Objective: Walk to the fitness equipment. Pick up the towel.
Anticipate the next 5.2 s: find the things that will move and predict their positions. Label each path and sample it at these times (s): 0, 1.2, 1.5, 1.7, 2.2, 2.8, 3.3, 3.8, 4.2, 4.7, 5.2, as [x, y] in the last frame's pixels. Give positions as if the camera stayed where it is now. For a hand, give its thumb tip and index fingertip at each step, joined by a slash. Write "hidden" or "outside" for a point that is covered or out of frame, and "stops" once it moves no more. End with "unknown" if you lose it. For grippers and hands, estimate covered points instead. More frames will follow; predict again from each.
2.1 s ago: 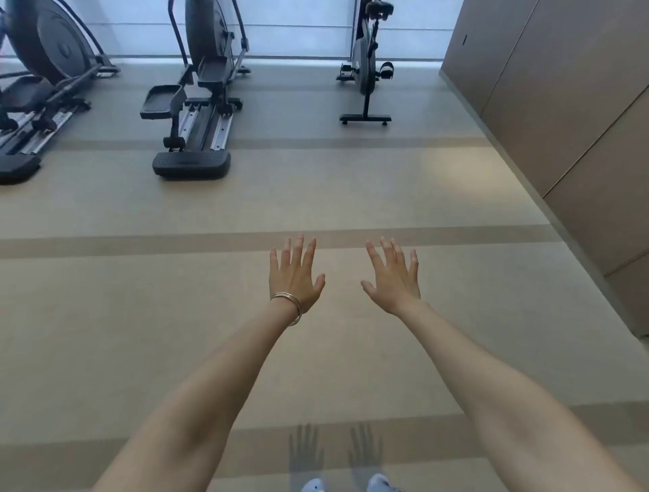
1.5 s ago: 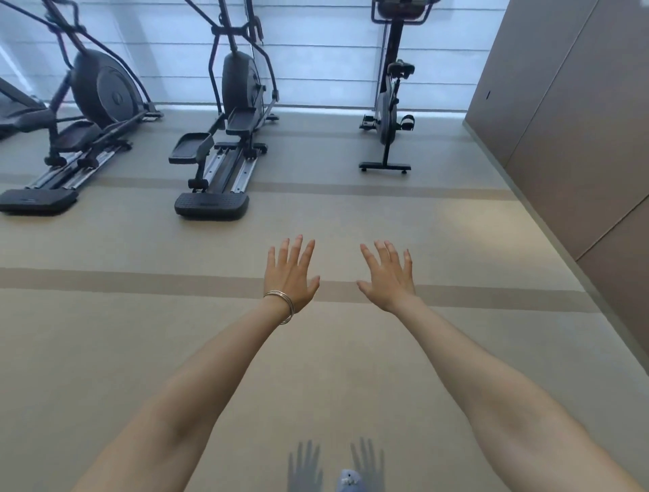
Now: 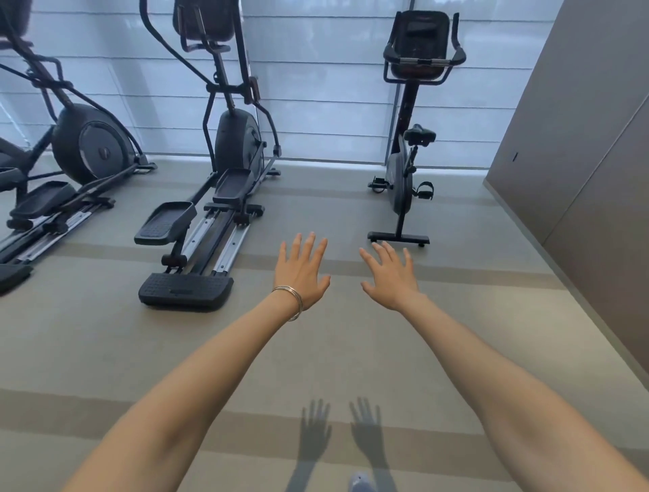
brown towel: [255, 89] [255, 89] [255, 89] [255, 89] [255, 89] [255, 89] [255, 89] [255, 89] [255, 89] [251, 86] [268, 82]
left hand: [330, 272]/[323, 236] [294, 161]/[290, 148] [298, 161]/[295, 149] [303, 137]/[300, 126] [307, 128]/[302, 120] [301, 106]/[298, 98] [294, 96]/[288, 90] [273, 101]/[266, 95] [265, 103]/[258, 96] [261, 102]/[255, 96] [279, 104]/[275, 98]
right hand: [363, 279]/[363, 246] [319, 162]/[315, 149] [324, 160]/[320, 147] [326, 140]/[322, 128] [325, 128]/[320, 119] [315, 109]/[311, 101] [309, 95]/[303, 88] [276, 90]/[269, 83] [258, 82]/[250, 73] [254, 84]/[248, 78] [275, 83]/[274, 82]

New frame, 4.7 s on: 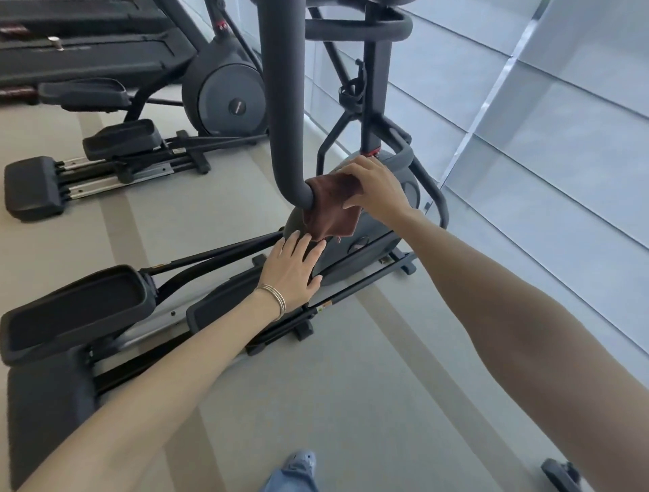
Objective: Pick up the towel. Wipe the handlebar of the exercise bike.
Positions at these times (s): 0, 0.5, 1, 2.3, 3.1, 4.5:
brown towel: [332, 205] [396, 222] [645, 478] outside hidden outside
left hand: [320, 272]/[321, 237] [372, 314]/[384, 280] [574, 435]/[607, 407] outside outside outside
right hand: [344, 204]/[341, 174] [417, 243]/[420, 235] outside unknown

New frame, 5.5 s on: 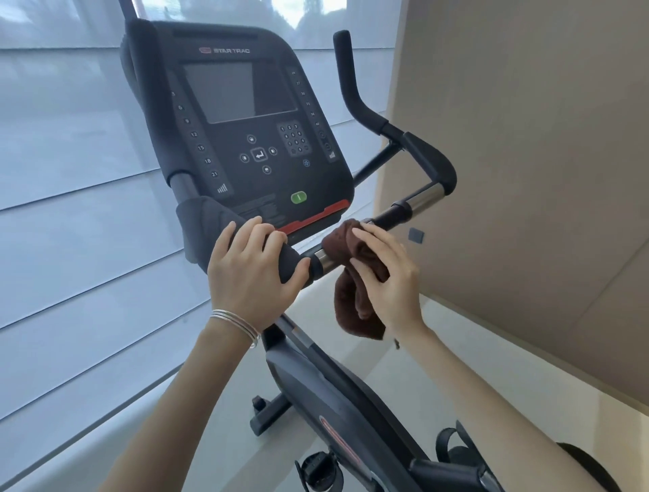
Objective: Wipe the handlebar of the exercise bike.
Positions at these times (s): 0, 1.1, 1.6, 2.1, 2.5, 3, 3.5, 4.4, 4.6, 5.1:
brown towel: [354, 278] [374, 283] [381, 263] [367, 229] [395, 224] [400, 220] [392, 242] [347, 289] [362, 275] [350, 221]
left hand: [301, 255]/[276, 250] [298, 251]/[277, 247] [297, 252]/[276, 242] [299, 255]/[279, 247] [333, 254]/[299, 250] [338, 254]/[303, 249] [338, 264]/[309, 251] [284, 255]/[269, 252] [277, 252]/[269, 253] [242, 208]/[244, 235]
right hand: [354, 260]/[357, 232] [368, 268]/[377, 249] [368, 248]/[384, 223] [361, 212]/[366, 193] [389, 205]/[395, 187] [399, 211]/[408, 192] [387, 241]/[392, 206] [347, 284]/[356, 255] [366, 262]/[365, 227] [357, 214]/[337, 209]

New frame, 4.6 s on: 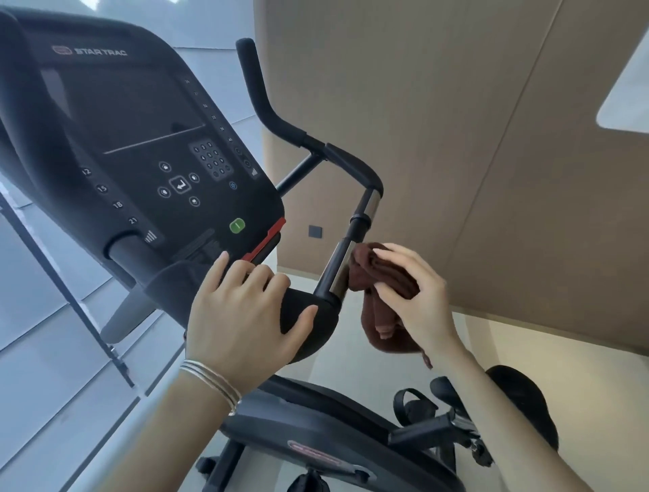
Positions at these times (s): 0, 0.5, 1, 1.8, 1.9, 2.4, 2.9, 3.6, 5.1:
brown towel: [381, 296] [337, 244] [340, 243] [331, 242] [350, 229] [374, 199] [378, 193] [396, 222] [381, 239]
left hand: [312, 303]/[278, 303] [262, 265]/[239, 291] [262, 262]/[241, 291] [291, 261]/[266, 272] [326, 269]/[291, 268] [373, 260]/[340, 237] [368, 254]/[340, 221] [372, 257]/[347, 225] [362, 260]/[343, 227]
right hand: [378, 282]/[373, 250] [344, 236]/[318, 235] [332, 232]/[316, 237] [349, 249]/[323, 242] [360, 229]/[340, 221] [379, 193]/[366, 182] [383, 190]/[373, 176] [399, 212]/[396, 193] [378, 231]/[379, 215]

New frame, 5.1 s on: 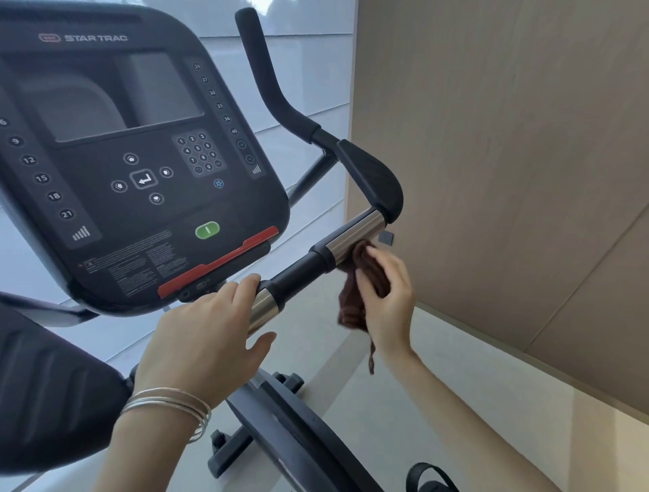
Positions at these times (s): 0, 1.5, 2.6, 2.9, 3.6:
brown towel: [360, 286] [294, 243] [328, 217] [332, 224] [329, 216]
left hand: [281, 320]/[266, 266] [80, 269]/[119, 258] [84, 260]/[125, 235] [92, 260]/[129, 234] [96, 259]/[136, 230]
right hand: [360, 273]/[366, 250] [289, 237]/[282, 215] [333, 222]/[326, 234] [344, 228]/[327, 243] [333, 220]/[325, 230]

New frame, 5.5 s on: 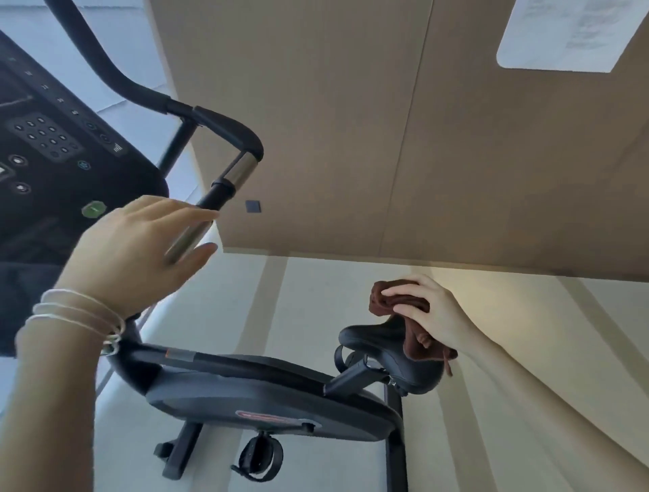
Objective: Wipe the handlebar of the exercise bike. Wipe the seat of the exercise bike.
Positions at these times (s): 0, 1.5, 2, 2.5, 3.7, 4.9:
brown towel: [406, 312] [352, 336] [368, 337] [396, 344] [404, 336] [417, 319]
left hand: [212, 238]/[216, 215] [322, 351]/[319, 322] [315, 346]/[311, 320] [331, 351]/[328, 324] [361, 343]/[362, 326] [360, 343]/[362, 324]
right hand: [396, 308]/[384, 293] [362, 352]/[350, 342] [373, 354]/[361, 342] [395, 357]/[386, 342] [405, 348]/[401, 331] [417, 312]/[418, 298]

